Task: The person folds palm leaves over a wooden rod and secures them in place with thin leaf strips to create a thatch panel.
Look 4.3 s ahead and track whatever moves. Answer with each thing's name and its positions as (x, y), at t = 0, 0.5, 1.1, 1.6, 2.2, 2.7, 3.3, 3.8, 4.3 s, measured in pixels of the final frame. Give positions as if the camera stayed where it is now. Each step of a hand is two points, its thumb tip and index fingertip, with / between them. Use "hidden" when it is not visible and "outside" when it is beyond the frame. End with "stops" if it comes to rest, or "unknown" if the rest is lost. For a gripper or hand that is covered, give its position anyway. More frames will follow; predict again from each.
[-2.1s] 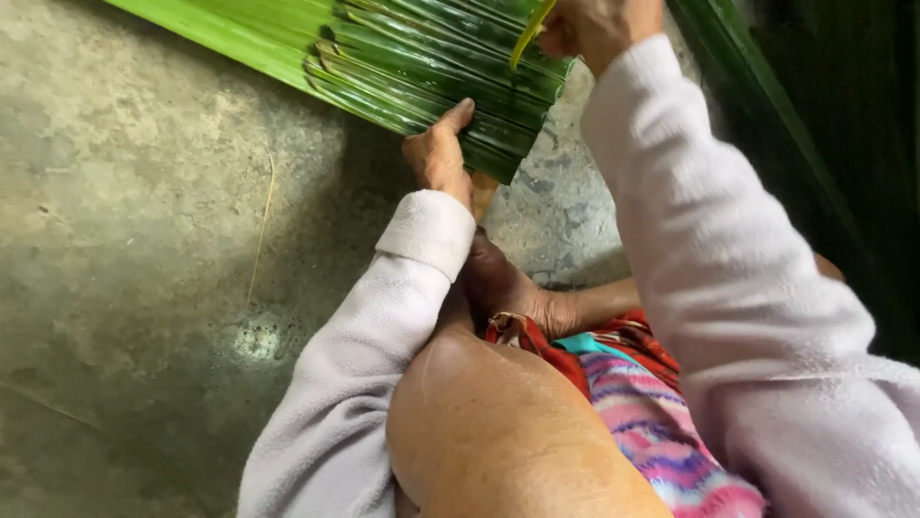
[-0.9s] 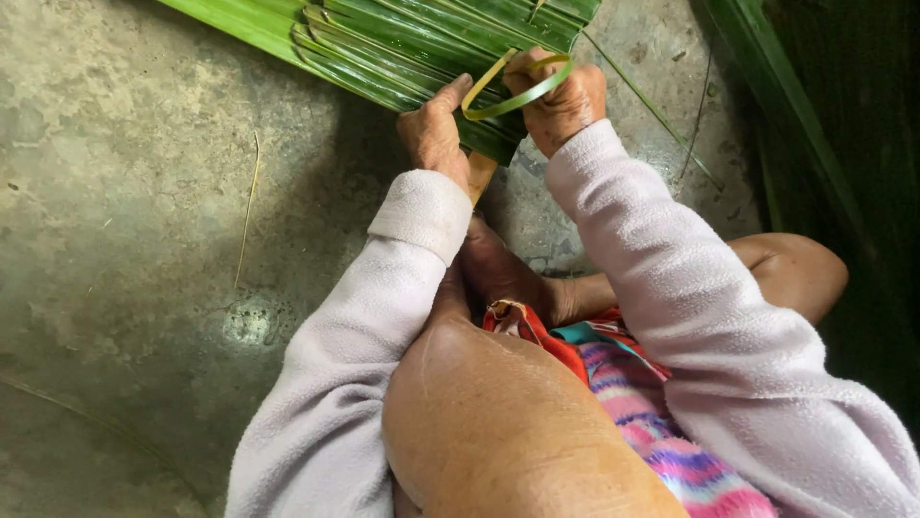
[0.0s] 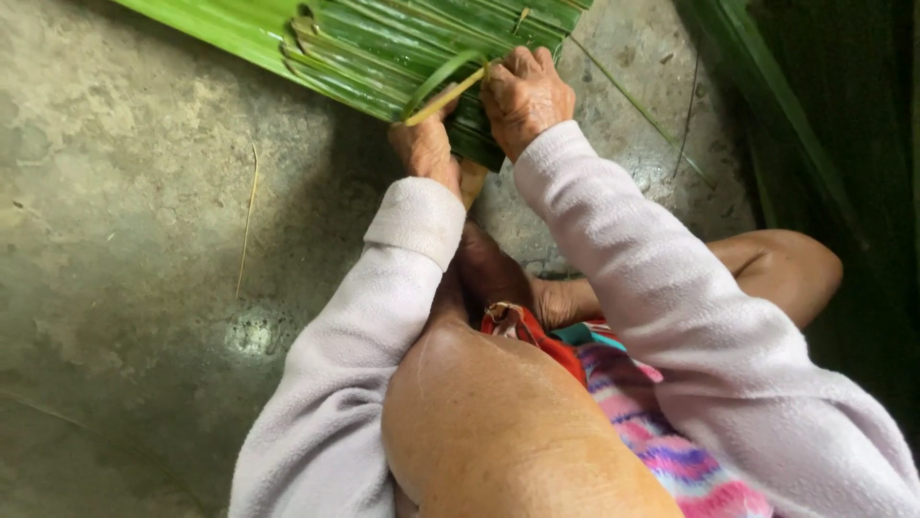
folded palm leaf thatch panel: (410, 50) (420, 45) (430, 37) (433, 6) (436, 21) (425, 29) (417, 38) stops
flat wooden rod: (471, 183) (473, 181) (473, 184) (463, 194) (471, 198) (467, 207) (466, 197) stops
thin leaf stitching strip: (436, 89) (453, 100) (429, 91) (374, 72) (473, 60) (462, 92) (445, 60) (444, 60) (437, 58)
left hand: (454, 88)/(443, 86) (452, 86)/(443, 88) (458, 88)/(452, 88) (466, 68)/(427, 52) (462, 89)/(433, 84) (464, 85)/(438, 86) (453, 76)/(427, 80) (457, 77)/(438, 79) (457, 75)/(438, 76)
right hand: (489, 86)/(501, 87) (500, 79)/(495, 88) (505, 86)/(503, 94) (466, 102)/(476, 81) (469, 127)/(480, 94) (468, 153)/(475, 110) (517, 206)/(508, 187) (505, 148)/(506, 152) (478, 116)/(489, 111)

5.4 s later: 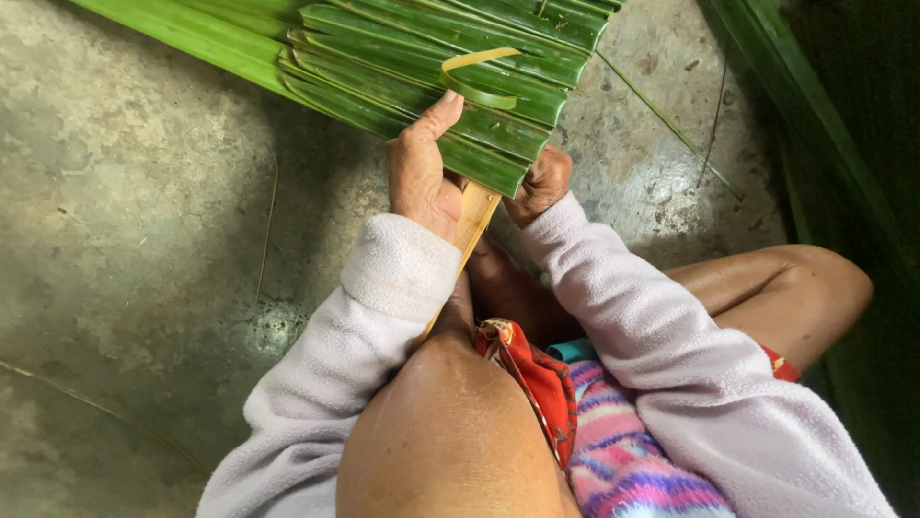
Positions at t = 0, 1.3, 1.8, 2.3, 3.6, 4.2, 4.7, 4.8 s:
folded palm leaf thatch panel: (431, 66) (435, 67) (434, 71) (436, 60) (429, 46) (417, 42) (410, 53) (408, 55)
flat wooden rod: (476, 216) (475, 212) (471, 220) (477, 209) hidden hidden (462, 186) (457, 191)
thin leaf stitching strip: (450, 75) (449, 73) (457, 81) (483, 86) (452, 137) (433, 118) (418, 102) (418, 108)
left hand: (457, 94)/(460, 97) (455, 90)/(460, 93) (452, 99)/(457, 103) (479, 87)/(457, 99) (440, 103)/(448, 125) (434, 102)/(449, 113) (445, 105)/(420, 112) (440, 103)/(416, 110)
right hand: (488, 156)/(497, 137) (498, 146)/(501, 122) (510, 147)/(513, 136) (511, 162)/(521, 144) (441, 156)/(460, 179) (434, 184)/(427, 161) (408, 233)/(426, 237) (401, 245)/(421, 256)

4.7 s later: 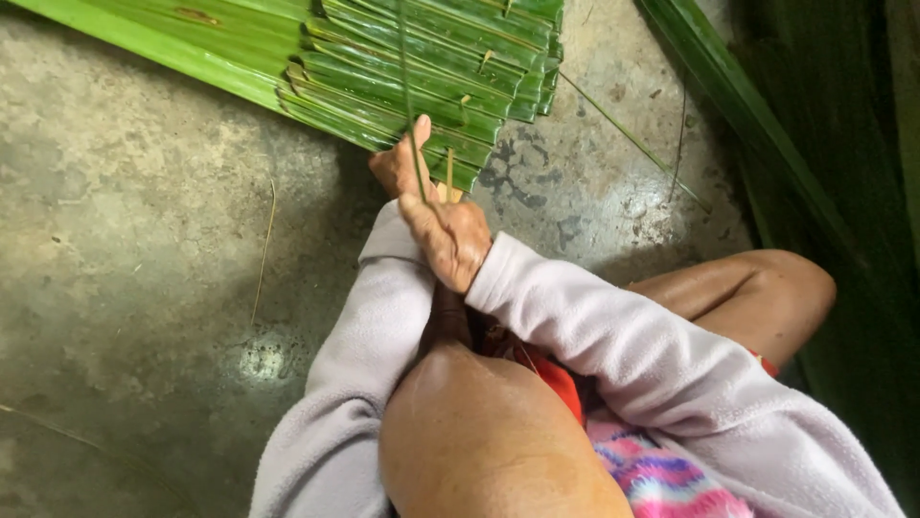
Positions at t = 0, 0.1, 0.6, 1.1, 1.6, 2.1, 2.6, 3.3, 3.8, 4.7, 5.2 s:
folded palm leaf thatch panel: (400, 75) (398, 76) (405, 72) (413, 72) (419, 60) (416, 53) (414, 40) (409, 32) stops
flat wooden rod: (450, 194) (446, 198) (451, 193) (459, 193) (465, 182) (461, 186) (467, 161) (435, 180) stops
thin leaf stitching strip: (410, 115) (411, 119) (406, 206) (433, 162) (441, 162) (511, 171) (441, 7) stops
long green palm leaf: (733, 108) (733, 108) (733, 108) (733, 108) (733, 108) (733, 108) (733, 108) (715, 86) (759, 93) (665, 153) (665, 153)
long green palm leaf: hidden hidden hidden hidden hidden hidden hidden hidden hidden (706, 117) (697, 139)
left hand: (432, 122)/(408, 130) (428, 119)/(405, 127) (429, 116)/(393, 128) (435, 110)/(414, 123) (441, 93)/(424, 110) (424, 98)/(406, 112) (433, 68)/(403, 92) (344, 154)/(328, 148) (368, 160)/(372, 153) (467, 195)/(468, 179) (459, 186)/(461, 173)
right hand: (402, 235)/(418, 241) (396, 246)/(414, 259) (384, 242)/(409, 297) (420, 227)/(431, 282) (441, 198)/(440, 259) (538, 128)/(472, 114) (622, 169)/(626, 147) (724, 165)/(752, 124) (794, 170)/(789, 135) (695, 175)/(731, 137) (690, 185)/(721, 154)

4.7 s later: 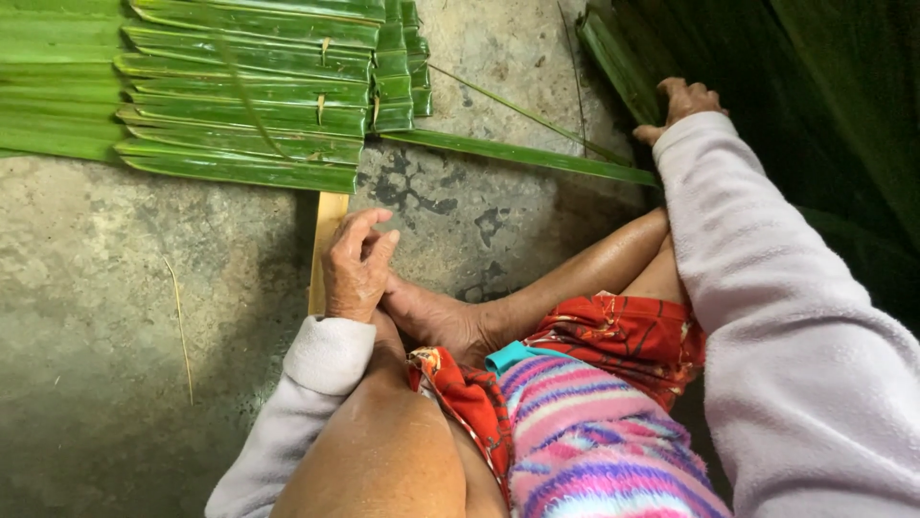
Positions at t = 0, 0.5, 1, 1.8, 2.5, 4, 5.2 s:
long green palm leaf: (553, 160) (553, 160) (553, 160) (553, 160) (553, 160) (501, 148) (438, 171)
long green palm leaf: (632, 72) (627, 100) (615, 98) (690, 104) (619, 170) (519, 196) (446, 215)
left hand: (393, 233)/(388, 217) (378, 228)/(375, 216) (386, 226)/(383, 219) (386, 233)/(385, 225) (456, 228)/(432, 152) (389, 219)/(384, 193) (386, 222)/(358, 203)
right hand: (635, 135)/(663, 87) (631, 148)/(656, 108) (622, 152)/(640, 121) (618, 88)/(634, 75) (468, 209)/(480, 212) (525, 173)/(521, 126) (468, 197)/(457, 148)

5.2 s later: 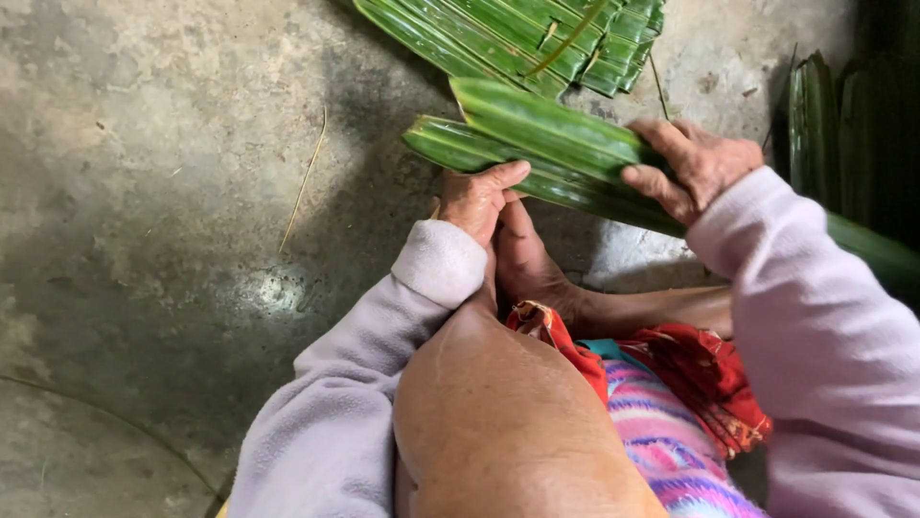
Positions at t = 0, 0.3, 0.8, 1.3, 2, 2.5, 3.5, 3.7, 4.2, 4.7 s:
folded palm leaf thatch panel: (496, 32) (496, 32) (496, 32) (496, 32) (496, 32) (496, 32) (496, 32) (496, 32) (557, 15) (565, 20)
flat wooden rod: (511, 191) (511, 191) (511, 191) (511, 191) (511, 191) (511, 191) (511, 191) (511, 191) (565, 160) (554, 169)
long green palm leaf: (597, 141) (562, 141) (562, 137) (558, 119) (535, 101) (526, 129) (520, 122) (519, 122) (563, 102) (569, 102)
long green palm leaf: (582, 187) (569, 185) (568, 183) (547, 160) (515, 147) (504, 161) (497, 157) (504, 160) (546, 149) (551, 142)
left hand: (524, 166)/(503, 136) (539, 165)/(516, 138) (548, 158)/(518, 135) (505, 107)/(485, 105) (438, 77)/(387, 75) (442, 82)/(378, 98) (427, 78)/(382, 111) (497, 140)/(491, 141) (543, 120)/(541, 121) (534, 110)/(528, 109)
right hand: (626, 178)/(631, 127) (607, 171)/(610, 123) (601, 166)/(611, 125) (613, 164)/(601, 127) (619, 179)/(613, 154) (577, 195)/(574, 155) (573, 194)/(568, 137) (574, 189)/(566, 129) (621, 179)/(607, 119) (625, 166)/(614, 103)

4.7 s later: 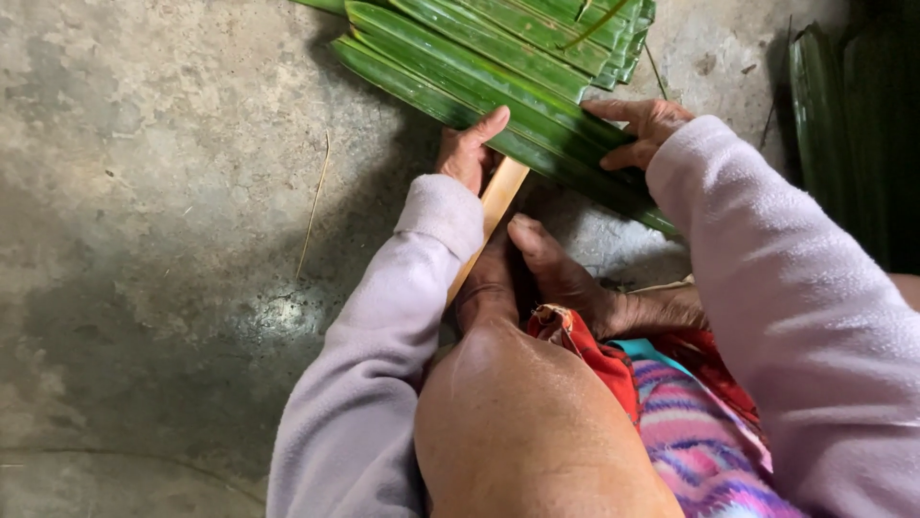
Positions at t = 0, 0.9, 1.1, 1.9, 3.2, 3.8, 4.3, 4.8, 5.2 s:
folded palm leaf thatch panel: (517, 29) (520, 33) (522, 32) (507, 15) outside outside outside outside outside
flat wooden rod: (499, 196) (541, 177) (538, 177) (530, 175) (538, 168) (533, 179) (533, 188) (517, 196) (502, 218)
long green palm leaf: (532, 109) (543, 110) (544, 108) (561, 111) (622, 127) (631, 121) (638, 112) (635, 81) (633, 78)
long green palm leaf: (525, 147) (533, 145) (534, 146) (548, 141) (637, 158) (648, 148) (657, 139) (652, 107) (647, 100)
left hand: (503, 117)/(498, 115) (522, 94)/(508, 94) (522, 98)/(508, 93) (522, 97)/(511, 95) (543, 92)/(511, 101) (537, 83)/(524, 91) (539, 89)/(521, 105) (538, 84)/(513, 115) (527, 95)/(499, 105)
right hand: (600, 163)/(583, 102) (601, 157)/(585, 100) (601, 159)/(585, 102) (599, 147)/(630, 115) (559, 90)/(614, 122) (542, 80)/(563, 113) (523, 99)/(555, 112) (525, 96)/(555, 104) (528, 107)/(561, 116)

